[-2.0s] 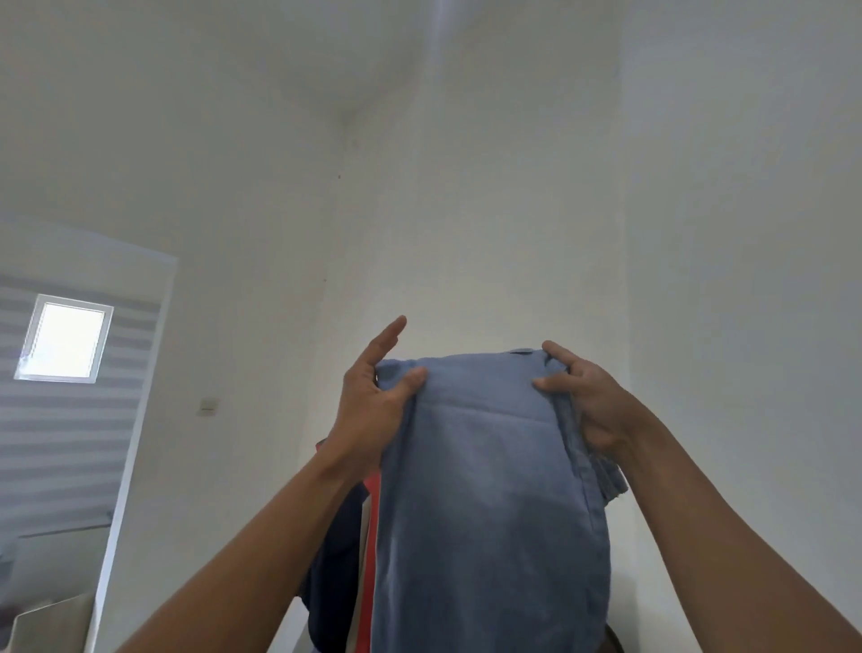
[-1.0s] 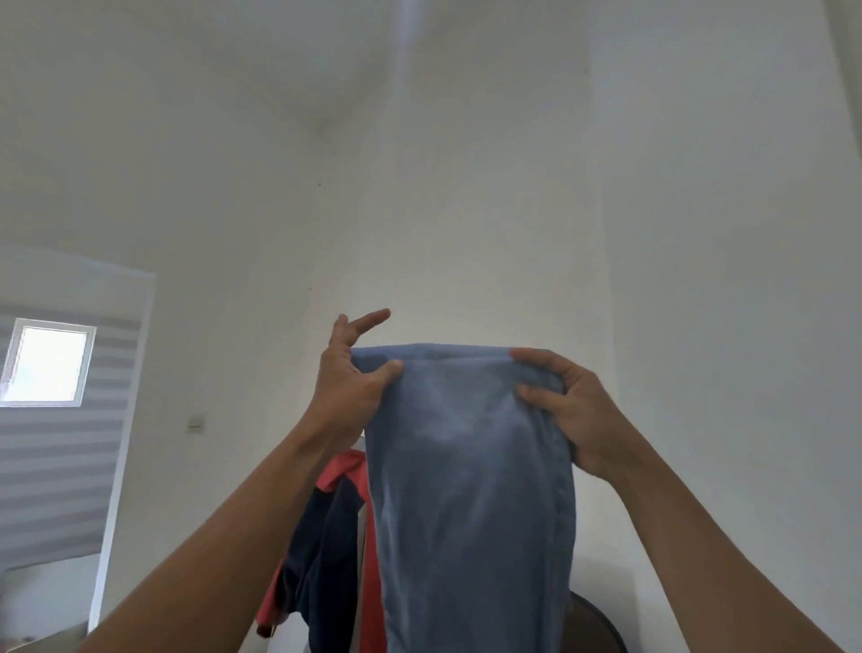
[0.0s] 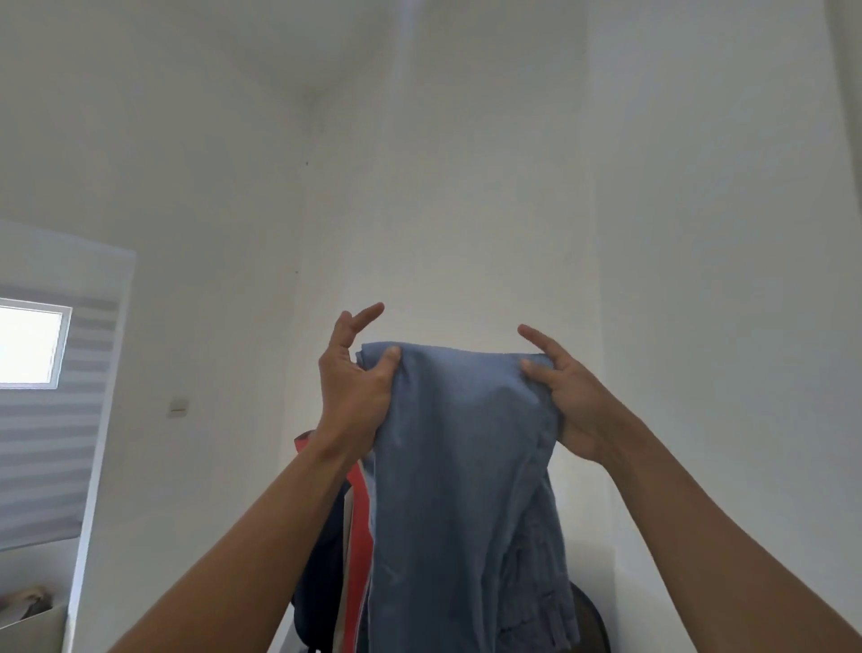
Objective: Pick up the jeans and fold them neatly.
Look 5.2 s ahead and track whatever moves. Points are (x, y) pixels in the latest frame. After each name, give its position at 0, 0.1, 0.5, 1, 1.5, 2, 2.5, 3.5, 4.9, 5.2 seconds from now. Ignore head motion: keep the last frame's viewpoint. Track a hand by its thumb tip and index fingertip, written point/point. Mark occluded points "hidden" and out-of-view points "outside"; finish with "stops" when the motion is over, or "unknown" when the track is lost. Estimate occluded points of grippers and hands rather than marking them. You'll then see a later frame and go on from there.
light blue jeans: (462, 498) (455, 499) (427, 513) (417, 524) (449, 546) (444, 541) (479, 516) (430, 475) (461, 430) (444, 432)
left hand: (395, 348)/(383, 304) (387, 345)/(375, 305) (366, 356)/(354, 305) (391, 373)/(356, 311) (385, 364)/(353, 309) (393, 357)/(346, 293) (379, 381)/(337, 339) (331, 335)/(368, 327) (395, 313)/(388, 323) (388, 305)/(388, 273)
right hand: (512, 367)/(511, 330) (491, 394)/(497, 333) (488, 370)/(499, 318) (483, 365)/(478, 338) (486, 361)/(480, 333) (508, 371)/(489, 333) (527, 369)/(510, 328) (501, 353)/(512, 305) (554, 320)/(539, 337) (499, 394)/(500, 328)

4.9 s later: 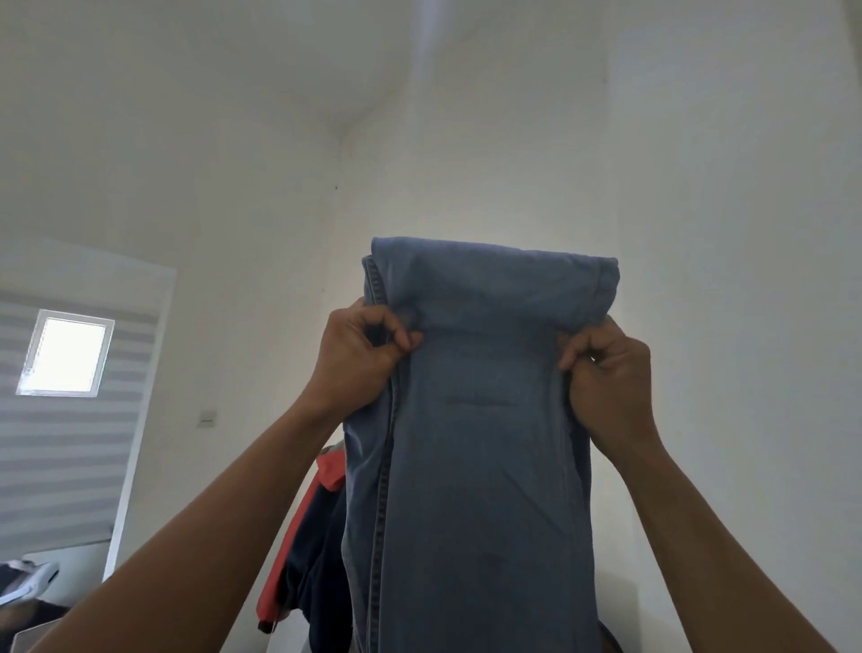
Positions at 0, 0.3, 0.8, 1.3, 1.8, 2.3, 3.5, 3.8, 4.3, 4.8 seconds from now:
light blue jeans: (478, 451) (462, 452) (476, 474) (477, 445) (496, 456) (466, 495) (449, 471) (444, 468) (442, 474) (451, 472)
left hand: (417, 336)/(410, 346) (411, 328)/(412, 299) (423, 398)/(409, 313) (430, 345)/(401, 302) (441, 424)/(378, 358) (405, 393)/(410, 373) (402, 397)/(374, 336) (400, 394)/(384, 340) (400, 424)/(376, 346) (395, 414)/(385, 414)
right hand: (570, 346)/(555, 363) (516, 417)/(517, 353) (512, 429)/(500, 386) (505, 407)/(526, 335) (518, 385)/(529, 337) (504, 392)/(517, 353) (488, 389)/(498, 349) (482, 398)/(494, 352) (489, 428)/(496, 376) (485, 449)/(493, 411)

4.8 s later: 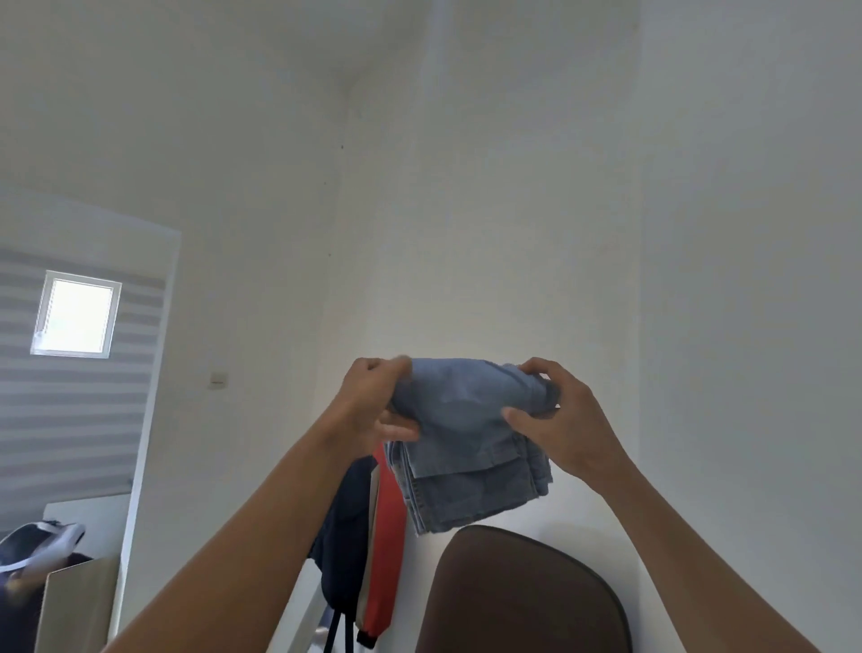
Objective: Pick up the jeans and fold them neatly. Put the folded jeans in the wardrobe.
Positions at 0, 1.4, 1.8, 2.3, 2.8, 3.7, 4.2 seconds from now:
light blue jeans: (470, 434) outside hidden hidden hidden hidden hidden
left hand: (414, 375)/(402, 376) outside unknown
right hand: (505, 412)/(514, 375) outside unknown

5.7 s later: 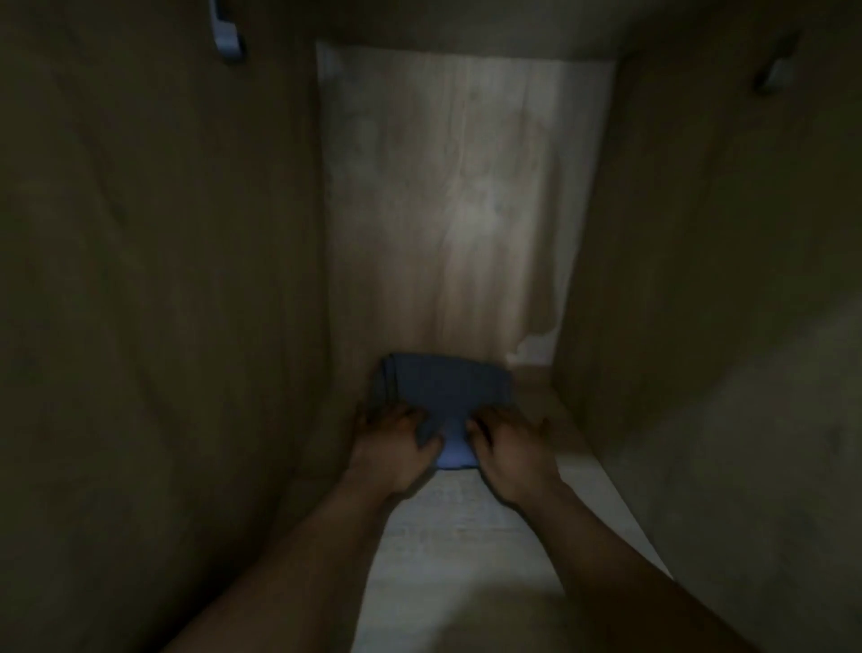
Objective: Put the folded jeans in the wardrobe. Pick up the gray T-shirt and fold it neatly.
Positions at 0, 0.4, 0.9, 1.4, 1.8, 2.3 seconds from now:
left hand: (434, 435)/(425, 435) (428, 475)/(419, 437) outside unknown
right hand: (474, 421)/(474, 429) (487, 468)/(480, 456) outside unknown

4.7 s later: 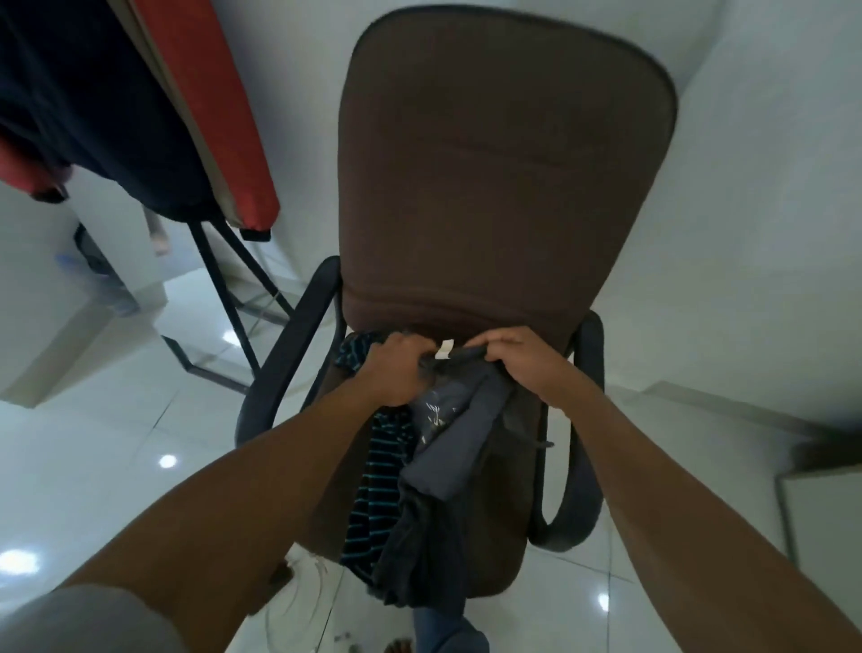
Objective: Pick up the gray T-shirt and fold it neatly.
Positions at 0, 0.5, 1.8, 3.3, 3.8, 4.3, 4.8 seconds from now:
gray Indonesia T-shirt: (438, 464) (465, 495) hidden hidden hidden hidden hidden
left hand: (437, 374)/(434, 363) (392, 300)/(390, 298) unknown
right hand: (493, 357)/(463, 357) (680, 235)/(657, 223) unknown

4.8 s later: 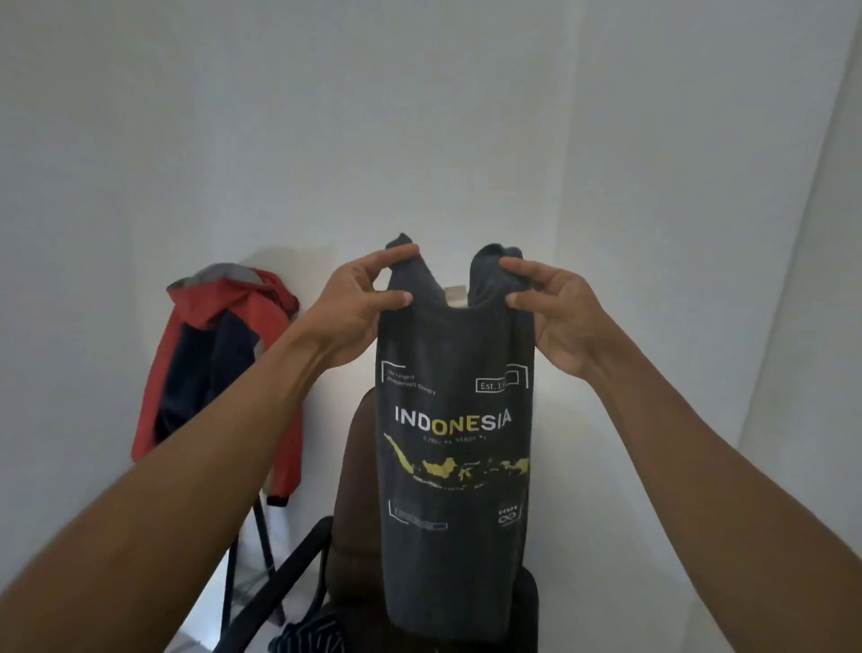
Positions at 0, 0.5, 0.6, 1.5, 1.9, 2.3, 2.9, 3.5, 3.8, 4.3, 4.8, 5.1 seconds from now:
gray Indonesia T-shirt: (453, 444) (415, 472) (409, 474) (377, 553) outside outside outside outside outside outside stops
left hand: (411, 302)/(420, 255) (395, 384)/(398, 341) (392, 393)/(395, 354) (364, 528)/(382, 493) outside outside/(362, 634) outside/(377, 618) outside outside outside outside outside
right hand: (506, 302)/(496, 268) (449, 382)/(449, 350) (443, 391)/(445, 365) (399, 538)/(393, 519) outside outside outside outside outside outside outside outside

